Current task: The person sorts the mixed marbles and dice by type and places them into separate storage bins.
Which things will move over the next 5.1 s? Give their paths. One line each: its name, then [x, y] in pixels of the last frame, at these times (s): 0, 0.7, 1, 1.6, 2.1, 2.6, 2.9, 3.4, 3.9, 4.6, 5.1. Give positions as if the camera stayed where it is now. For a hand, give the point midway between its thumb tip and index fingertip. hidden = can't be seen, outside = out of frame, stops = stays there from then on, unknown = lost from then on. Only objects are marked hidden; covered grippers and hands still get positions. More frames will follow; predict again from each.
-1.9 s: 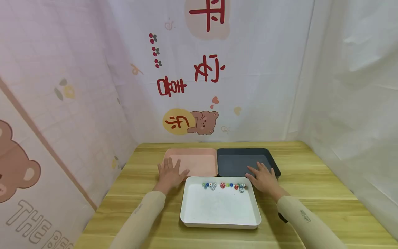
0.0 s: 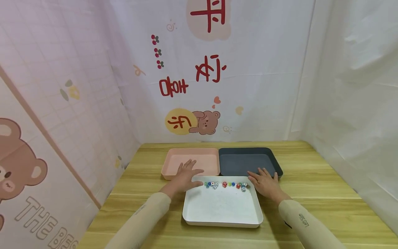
clear greenish marble: [206, 183] [206, 183] [206, 183] [205, 184] [204, 182] [202, 179] [201, 174] [197, 168] [195, 163] [191, 162] [189, 156]
left hand: [204, 179] [205, 185] [206, 186] [203, 187] [204, 187] [202, 182] [200, 176] [197, 170] [195, 165] [191, 164] [190, 163]

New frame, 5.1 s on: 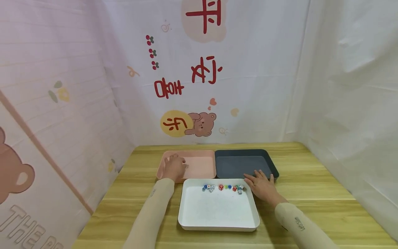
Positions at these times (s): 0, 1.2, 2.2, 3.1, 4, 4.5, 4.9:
left hand: [186, 165] [183, 169] [191, 177] [200, 186] [205, 190] stops
right hand: [246, 178] [266, 172] unknown

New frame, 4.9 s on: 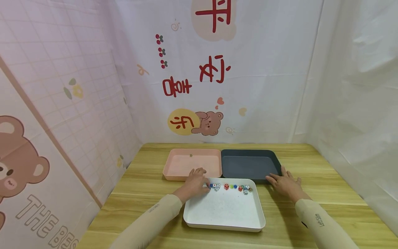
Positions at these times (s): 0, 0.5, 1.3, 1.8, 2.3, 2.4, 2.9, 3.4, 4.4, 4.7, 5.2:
light blue marble: [208, 187] [207, 183] [200, 169] [196, 166] [195, 165] [195, 164] [218, 158] stops
left hand: [209, 190] [208, 185] [201, 172] [196, 168] [195, 166] [195, 165] [193, 164] [196, 166] [201, 170] [204, 172] [208, 177]

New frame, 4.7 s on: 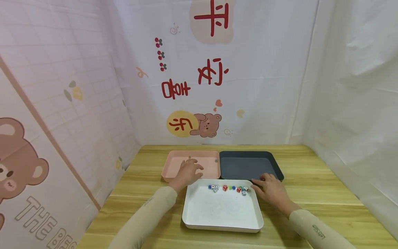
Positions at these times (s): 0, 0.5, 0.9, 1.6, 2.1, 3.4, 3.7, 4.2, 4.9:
dark blue marble: [210, 187] [210, 187] [210, 187] [210, 187] [209, 187] [196, 167] [195, 166] [196, 169] hidden
left hand: [203, 173] [206, 179] [208, 185] [209, 189] [211, 191] [197, 168] [196, 167] stops

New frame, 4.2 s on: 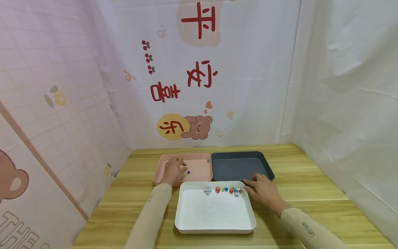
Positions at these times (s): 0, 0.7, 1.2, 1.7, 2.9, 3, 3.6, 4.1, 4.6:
left hand: [187, 168] [185, 169] [189, 170] [197, 176] [208, 192] [208, 193] [208, 195] [208, 196] [210, 190]

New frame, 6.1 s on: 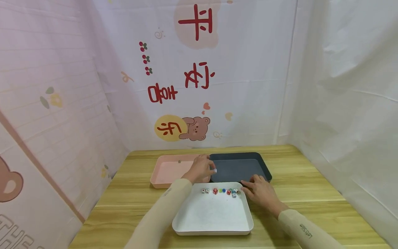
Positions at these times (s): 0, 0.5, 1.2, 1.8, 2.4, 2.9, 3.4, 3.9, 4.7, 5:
left hand: [216, 173] [218, 169] [220, 170] [215, 169] [208, 169] [206, 178] [203, 187] [203, 192] stops

